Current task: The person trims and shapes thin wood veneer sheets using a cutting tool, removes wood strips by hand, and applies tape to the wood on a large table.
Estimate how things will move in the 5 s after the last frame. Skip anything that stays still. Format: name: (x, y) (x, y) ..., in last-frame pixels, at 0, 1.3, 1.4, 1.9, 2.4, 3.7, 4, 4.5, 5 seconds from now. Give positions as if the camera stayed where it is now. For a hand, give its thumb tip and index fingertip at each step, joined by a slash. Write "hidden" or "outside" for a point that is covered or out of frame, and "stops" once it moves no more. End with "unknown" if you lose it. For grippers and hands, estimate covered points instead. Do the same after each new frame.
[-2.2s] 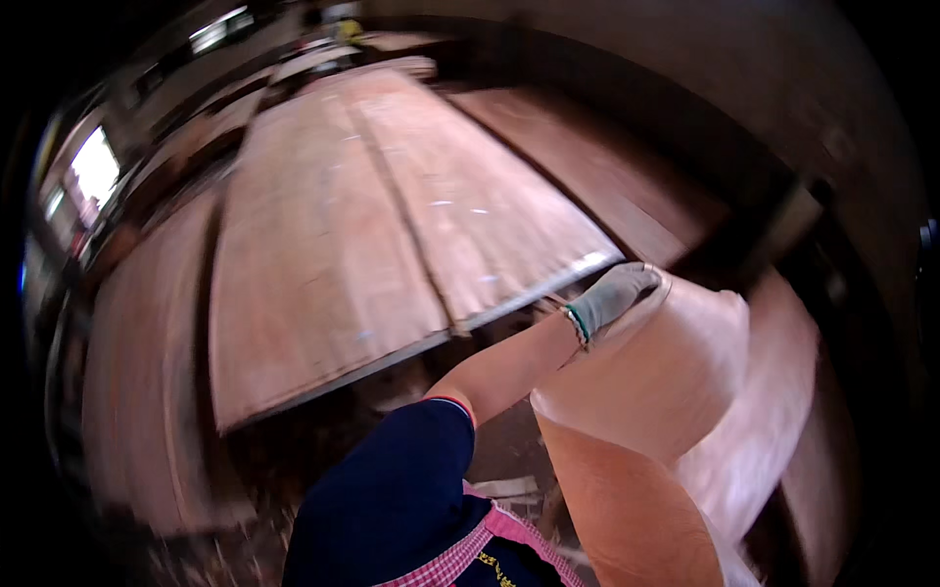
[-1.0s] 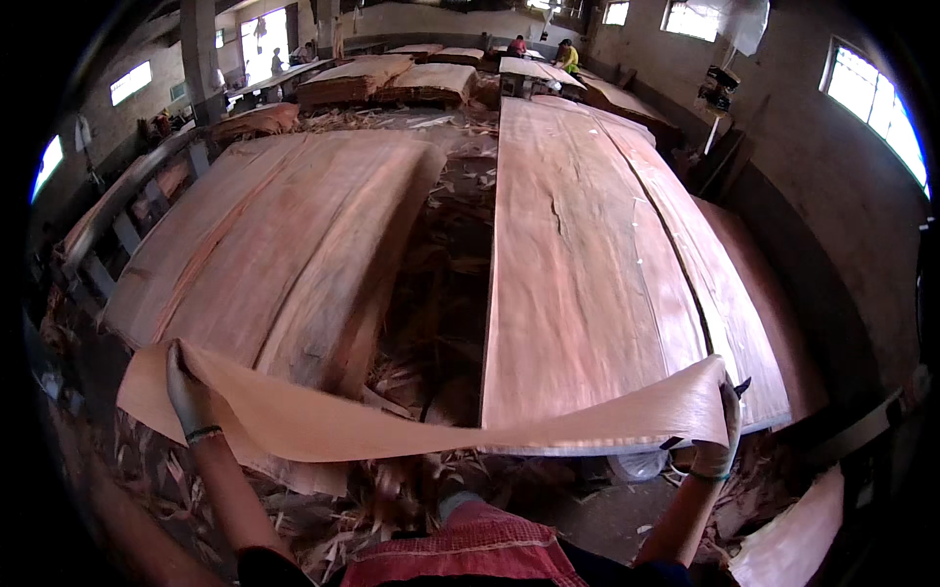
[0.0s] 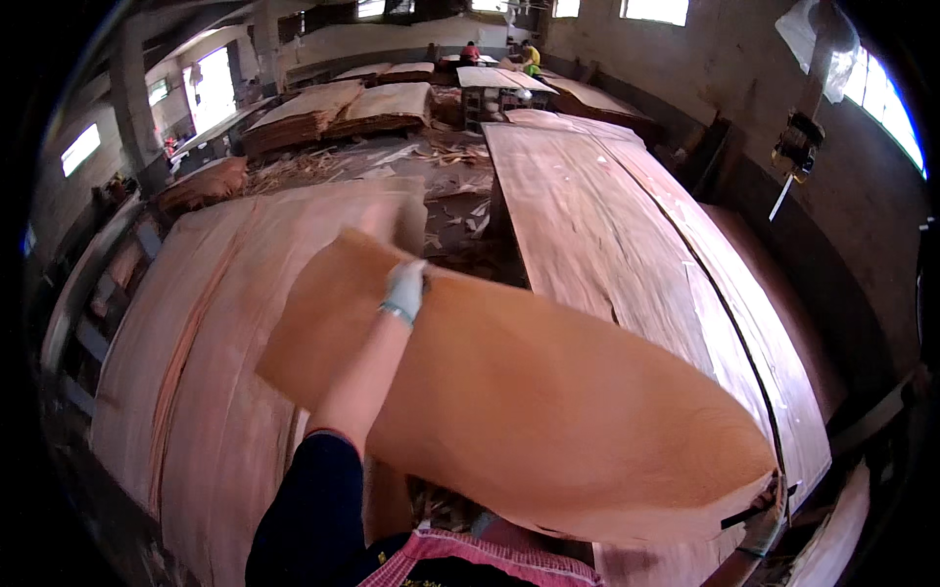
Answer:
thin wood veneer sheet: (529, 404) (672, 292) (640, 293) (628, 336) (603, 354) (581, 353) stops
black cutting knife: (758, 508) hidden hidden (650, 520) (617, 518) (591, 201) (586, 251) (586, 323) (652, 390)
left hand: (422, 259)/(423, 269) (572, 121)/(579, 122) (564, 150)/(570, 151) (564, 203)/(566, 203) (537, 227)/(540, 225) (583, 208)/(592, 200) (590, 197)/(598, 192) (630, 291)/(644, 285) (631, 302)/(645, 298)
right hand: (783, 483)/(780, 470) (777, 491)/(780, 478) (748, 521)/(754, 521) (643, 507)/(645, 512) (608, 506)/(606, 511) (592, 200)/(594, 206) (585, 251)/(589, 256) (592, 333)/(594, 336) (653, 401)/(657, 398)

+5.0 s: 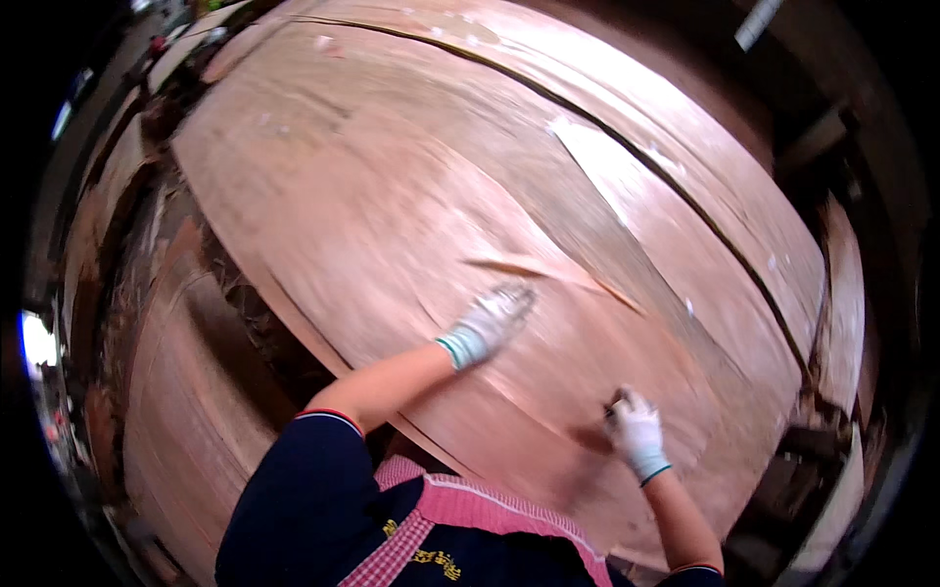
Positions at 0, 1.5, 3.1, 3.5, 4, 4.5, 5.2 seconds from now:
black cutting knife: (614, 402) (557, 276) (712, 405) (720, 478) (647, 543) (620, 528) (626, 552)
narrow curved veneer offcut: hidden hidden (652, 359) (691, 372) (615, 415) (566, 204) (295, 393)
long curled veneer offcut: hidden hidden (508, 447) (508, 447) (508, 447) (457, 420) (440, 389)
left hand: (518, 316)/(534, 291) (462, 216)/(470, 195) (643, 448)/(657, 428) (645, 450)/(662, 428) (632, 487)/(633, 473) (502, 252)/(512, 245) (256, 362)/(232, 343)
right hand: (622, 422)/(625, 412) (565, 279)/(572, 276) (694, 412)/(708, 407) (715, 468)/(723, 469) (646, 537)/(628, 539) (624, 514)/(622, 517) (614, 550)/(618, 552)

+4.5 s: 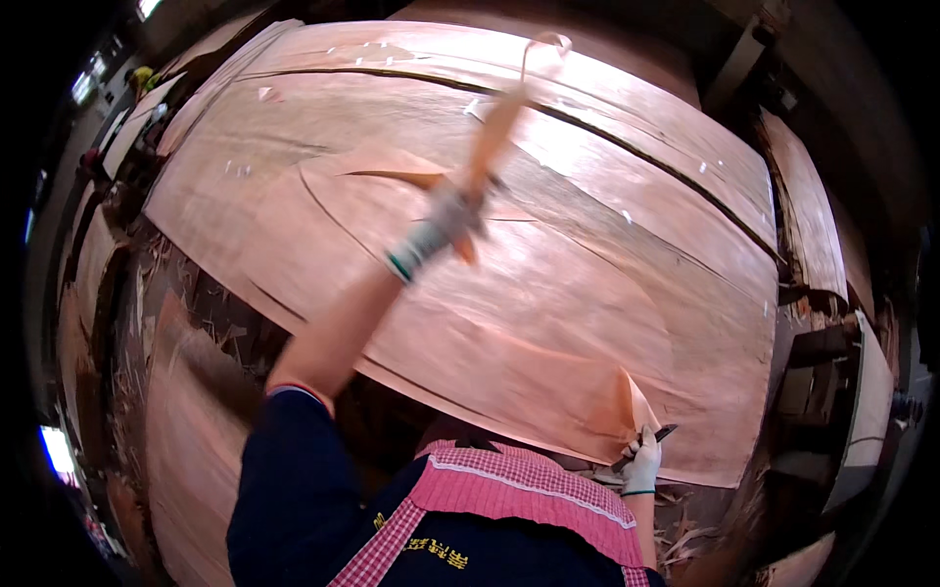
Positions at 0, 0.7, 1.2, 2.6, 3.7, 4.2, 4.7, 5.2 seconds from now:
black cutting knife: (649, 443) (665, 467) (684, 459) outside (592, 109) (515, 128) (326, 274) (299, 240)
narrow curved veneer offcut: (492, 147) (305, 393) hidden hidden hidden hidden hidden hidden
long curled veneer offcut: (455, 367) (438, 349) (461, 362) (537, 147) (559, 154) stops
white tape strip: hidden hidden hidden outside (499, 61) (471, 89) (298, 240) (299, 201)
left hand: (449, 191)/(456, 185) (263, 370)/(238, 359) (346, 281)/(349, 277) (522, 95)/(526, 81) outside (440, 57)/(463, 53) (273, 199)/(276, 198) (305, 159)/(304, 154)
right hand: (648, 428)/(647, 431) (652, 468)/(657, 470) (677, 451)/(682, 455) outside (570, 105)/(573, 101) (469, 114)/(472, 116) (318, 277)/(324, 277) (296, 215)/(295, 221)

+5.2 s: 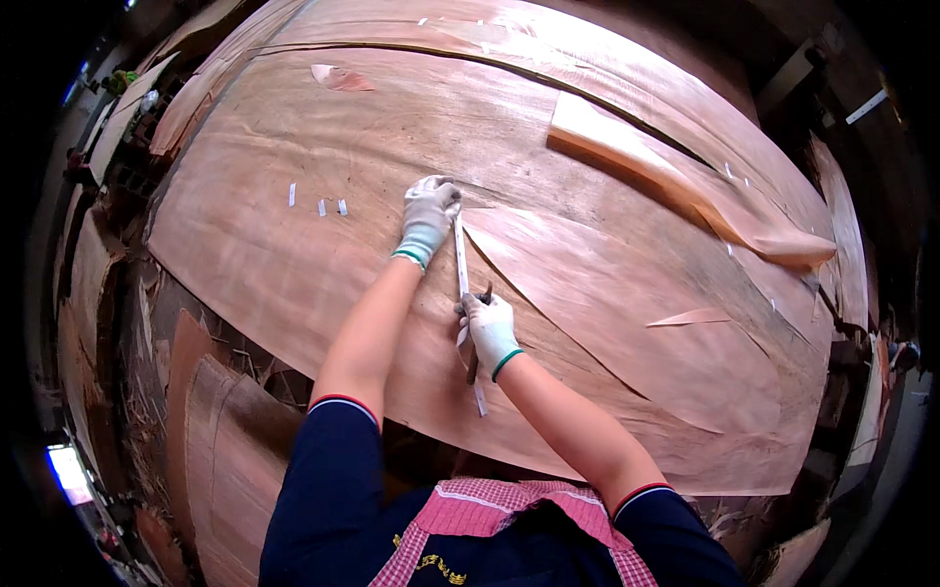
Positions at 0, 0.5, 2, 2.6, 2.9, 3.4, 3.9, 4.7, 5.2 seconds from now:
black cutting knife: (480, 335) (577, 383) (684, 386) (702, 314) (777, 367) (754, 386) (777, 405) (764, 463) (758, 461)
white tape strip: (463, 271) (555, 327) (671, 360) (683, 301) (778, 325) (754, 374) (772, 405) (769, 437) (756, 452)
left hand: (457, 200)/(454, 191) (483, 225)/(479, 201) (666, 312)/(667, 312) (666, 278)/(666, 255) (718, 321)/(725, 296) (752, 359)/(763, 356) (767, 397)/(774, 385) (758, 419)/(771, 409) (758, 445)/(767, 433)
right hand: (466, 296)/(464, 304) (561, 345)/(558, 356) (677, 387)/(677, 387) (700, 321)/(701, 321) (776, 342)/(771, 350) (752, 381)/(750, 384) (773, 408)/(773, 412) (765, 452)/(761, 456) (757, 453)/(754, 457)

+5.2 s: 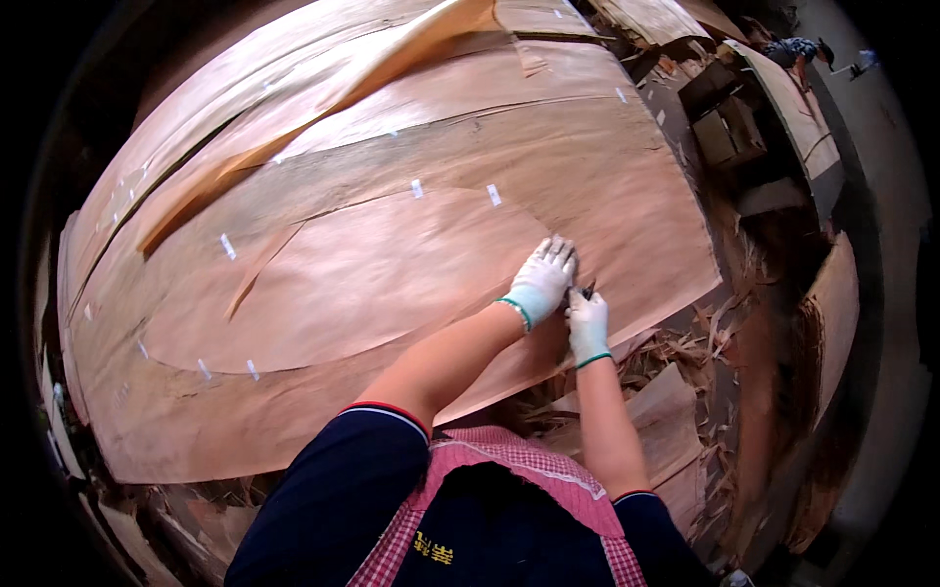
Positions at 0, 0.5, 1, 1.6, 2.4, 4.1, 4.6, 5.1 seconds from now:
black cutting knife: (586, 295) (499, 339) (547, 241) (514, 127) (409, 12) (858, 346) (857, 230) (849, 165)
long curled veneer offcut: (308, 114) (308, 114) (308, 114) (308, 114) (331, 98) (838, 317) (851, 234) (834, 159)
white tape strip: (571, 288) (468, 306) (531, 243) (485, 123) hidden hidden hidden hidden
left hand: (564, 278)/(571, 252) (444, 327)/(437, 288) (417, 269)/(412, 243) (368, 237)/(359, 211) (373, 238)/(362, 214) unknown
right hand: (573, 286)/(574, 294) (476, 313)/(479, 321) (525, 237)/(535, 241) (495, 126)/(509, 135) (413, 7)/(413, 5) (859, 345)/(862, 342) (856, 229)/(859, 225) (846, 160)/(848, 160)

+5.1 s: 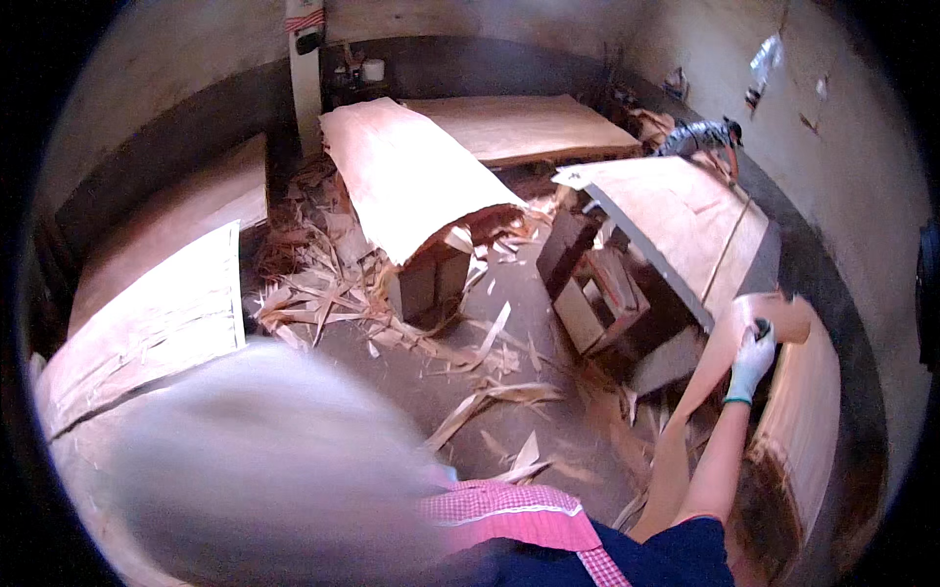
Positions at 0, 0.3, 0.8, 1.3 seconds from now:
black cutting knife: (759, 330) (731, 247) (542, 28) (416, 146)
long curled veneer offcut: (708, 367) (675, 294) (528, 56) (419, 119)
left hand: outside/(320, 550) (222, 270)/(268, 244) (244, 154)/(252, 162) (268, 318)/(270, 330)
right hand: (751, 325)/(758, 320) (729, 250)/(734, 235) (541, 40)/(536, 32) (395, 139)/(394, 140)

